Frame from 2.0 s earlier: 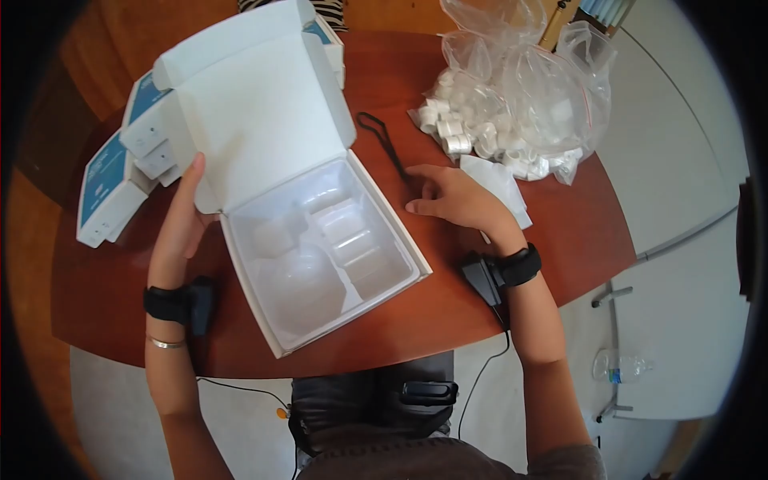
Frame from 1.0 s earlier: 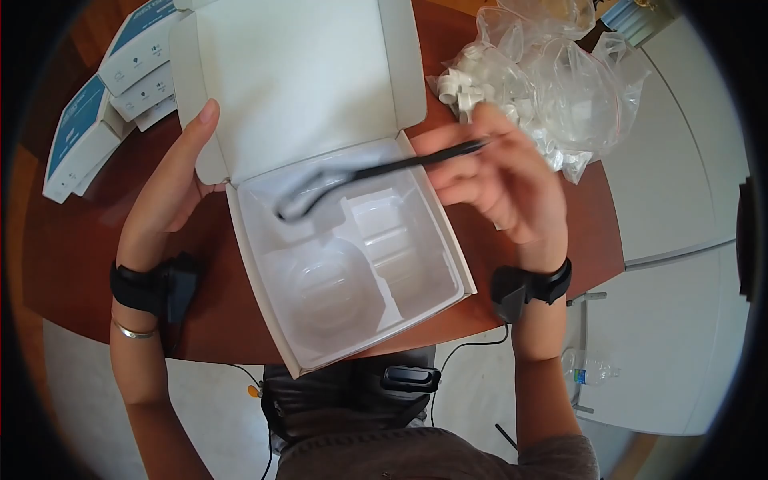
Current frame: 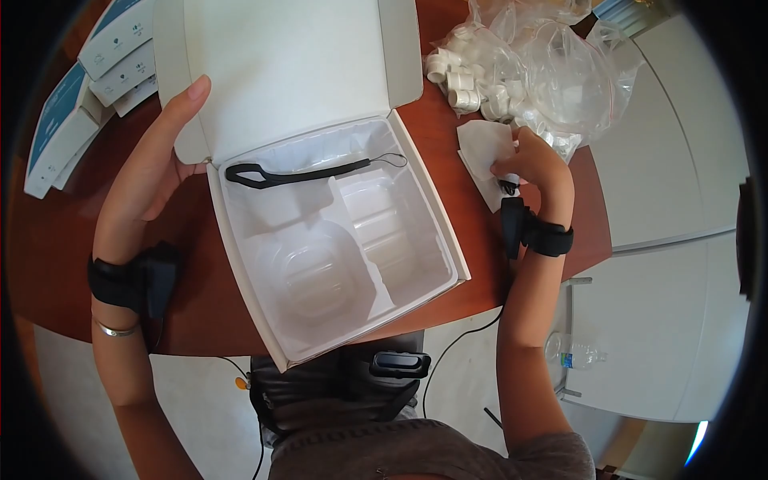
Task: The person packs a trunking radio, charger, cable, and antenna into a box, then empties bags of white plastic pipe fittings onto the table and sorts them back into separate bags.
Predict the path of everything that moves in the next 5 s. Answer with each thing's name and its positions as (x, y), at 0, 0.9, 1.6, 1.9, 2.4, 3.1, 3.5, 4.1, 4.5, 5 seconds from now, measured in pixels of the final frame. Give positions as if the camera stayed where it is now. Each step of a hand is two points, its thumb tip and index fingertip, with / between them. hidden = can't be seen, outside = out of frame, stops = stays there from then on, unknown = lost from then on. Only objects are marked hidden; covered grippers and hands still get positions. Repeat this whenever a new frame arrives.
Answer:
teal and white radio box: (330, 216) hidden (340, 240) (338, 238) (340, 235) (325, 192) (329, 182) (307, 148) (309, 140) (321, 127)
coiled black cable: (510, 185) (396, 263) (396, 263) (396, 263) (396, 263) (396, 263) (396, 263) hidden hidden hidden
white wrapper and paper leaflet: (485, 154) (414, 157) (345, 157) (340, 167) (353, 152) (337, 106) (337, 106) hidden hidden hidden
right hand: (493, 170)/(510, 139) (450, 159)/(428, 119) (412, 173)/(393, 143) (390, 198)/(373, 155) (400, 178)/(384, 138) (534, 79)/(531, 41) (459, 133)/(471, 63) (419, 172)/(418, 87) (419, 218)/(401, 122) (420, 212)/(409, 122)

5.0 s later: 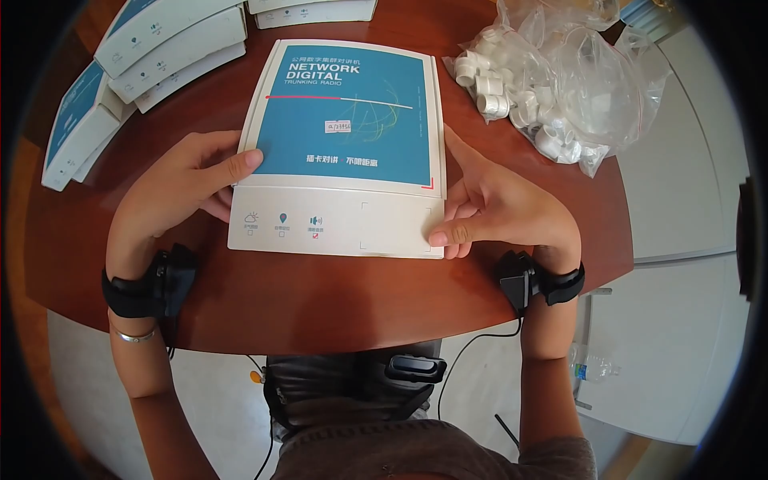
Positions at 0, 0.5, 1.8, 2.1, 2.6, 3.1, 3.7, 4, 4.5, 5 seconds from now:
teal and white radio box: (341, 146) (340, 134) (58, 107) (59, 103) (47, 104) hidden hidden (600, 4) (639, 23) (639, 23)
teal and white radio box: (160, 26) (160, 26) (160, 26) (160, 26) (160, 26) (160, 26) (160, 26) (160, 26) (160, 26) outside
left hand: (268, 151)/(268, 159) (273, 203)/(266, 115) (36, 158)/(36, 153) (44, 147)/(39, 152) unknown
right hand: (436, 238)/(433, 138) (432, 220)/(435, 113) (472, 121)/(459, 115) (492, 109)/(484, 92) (479, 117)/(468, 102) (477, 114)/(464, 106) stops

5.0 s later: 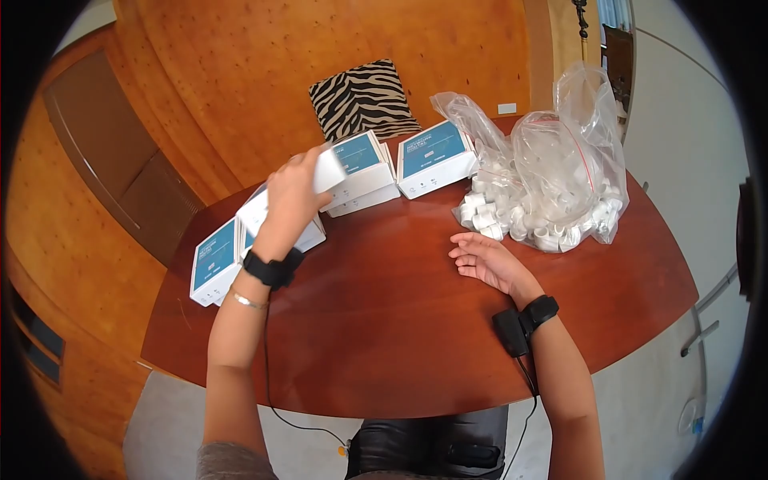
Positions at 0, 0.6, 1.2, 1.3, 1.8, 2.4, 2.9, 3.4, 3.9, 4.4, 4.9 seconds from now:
teal and white radio box: (292, 192) (416, 137) (417, 136) (416, 137) (424, 136) (429, 147) stops
small clear plastic bag: (482, 214) (482, 214) (482, 214) (482, 214) (482, 214) (482, 214) (482, 214) (482, 214) (481, 215) (472, 222) (449, 239)
left hand: (323, 194)/(323, 150) (460, 168)/(461, 125) (468, 164)/(470, 150) (466, 165)/(469, 150) (486, 134)/(475, 115) (459, 166)/(436, 139) (337, 221)/(313, 172) (291, 229)/(280, 199) (388, 200)/(390, 175) (418, 237)/(426, 199) (445, 252)/(453, 208)

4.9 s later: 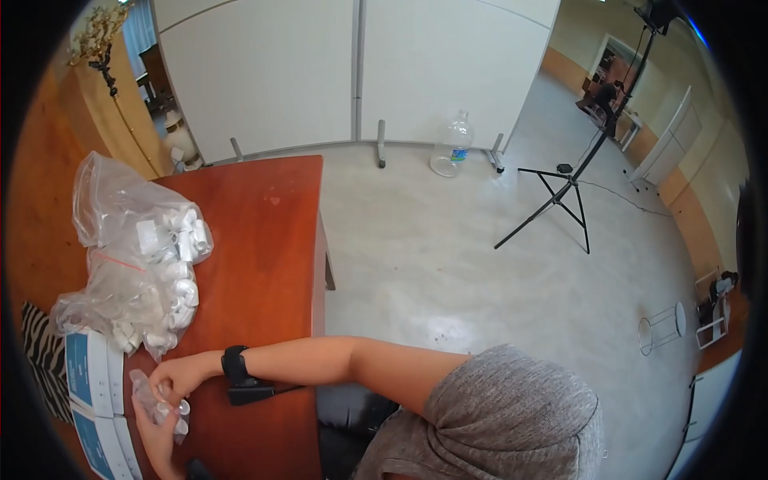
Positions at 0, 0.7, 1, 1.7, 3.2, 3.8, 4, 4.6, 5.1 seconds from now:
small clear plastic bag: (161, 406) (141, 420) (147, 433) (108, 442) outside outside stops
small clear plastic bag: hidden (121, 328) (121, 328) (121, 328) (121, 328) (121, 328) (121, 328) (120, 333) (117, 393)
white plastic pipe fitting: hidden hidden hidden hidden (157, 440) (157, 449) (157, 451) (158, 458) (162, 468)
left hand: (172, 412)/(137, 384) (148, 438)/(110, 416) (131, 443)/(132, 438) unknown
right hand: (181, 411)/(169, 405) (146, 421)/(135, 409) (134, 426)/(134, 418) (111, 445)/(90, 424) outside (169, 449)/(156, 444) (137, 439)/(121, 438) (108, 327)/(103, 317) (81, 374)/(82, 357)

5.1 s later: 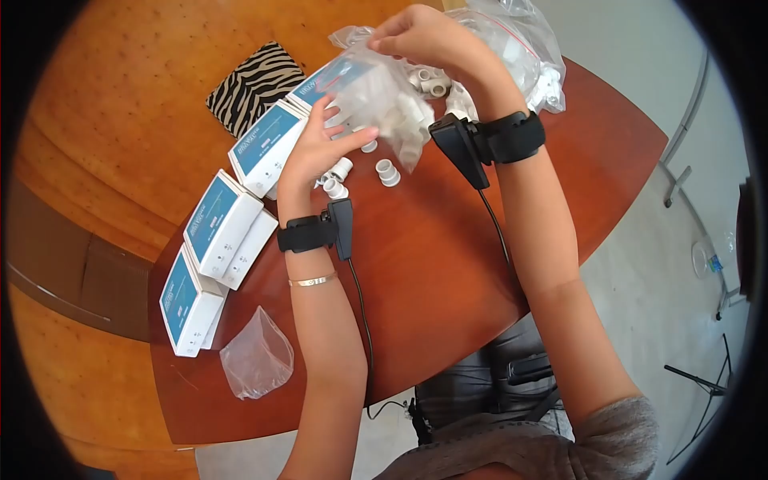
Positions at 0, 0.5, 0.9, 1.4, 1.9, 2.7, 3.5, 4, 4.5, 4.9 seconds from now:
small clear plastic bag: (386, 106) (339, 125) (342, 139) (354, 168) (340, 160) (338, 147) (182, 305) (236, 347) (253, 330) (253, 330)
left hand: (371, 127)/(337, 98) (327, 113)/(348, 108) (321, 119)/(356, 117) (325, 153)/(329, 143) (319, 146)/(308, 147) (291, 112)/(288, 114) (184, 358)/(182, 357) (265, 370)/(243, 350) (341, 178)/(330, 155) (497, 121)/(455, 82)
right hand: (375, 54)/(385, 51) (344, 111)/(346, 90) (344, 142)/(344, 125) (346, 154)/(359, 141) (352, 137)/(354, 126) (324, 98)/(327, 94) (371, 70)/(369, 52) (439, 34)/(432, 32) (467, 53)/(477, 38) (530, 15)/(540, 5)

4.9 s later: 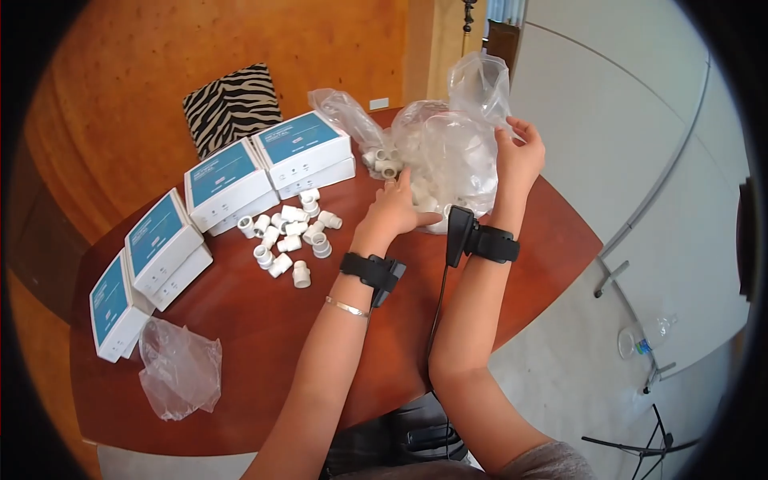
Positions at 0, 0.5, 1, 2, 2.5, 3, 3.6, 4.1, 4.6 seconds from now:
large clear bag with red zip strip: (446, 168) (429, 184) (369, 164) (323, 204) (295, 209) (278, 226) (287, 223) (291, 229) (297, 213)
left hand: (433, 221)/(406, 174) (417, 223)/(415, 174) (364, 147)/(363, 135) (303, 202)/(285, 195) (241, 171)/(259, 176) (235, 185)/(223, 198) (247, 195)/(223, 205) (282, 213)/(269, 205) (284, 222)/(274, 198)
right hand: (495, 129)/(510, 120) (470, 97)/(459, 100) (425, 110)/(423, 92) (336, 159)/(355, 188) (316, 190)/(331, 199) (300, 216)/(314, 219) (313, 196)/(328, 208) (282, 166)/(286, 186) (294, 151)/(290, 169)

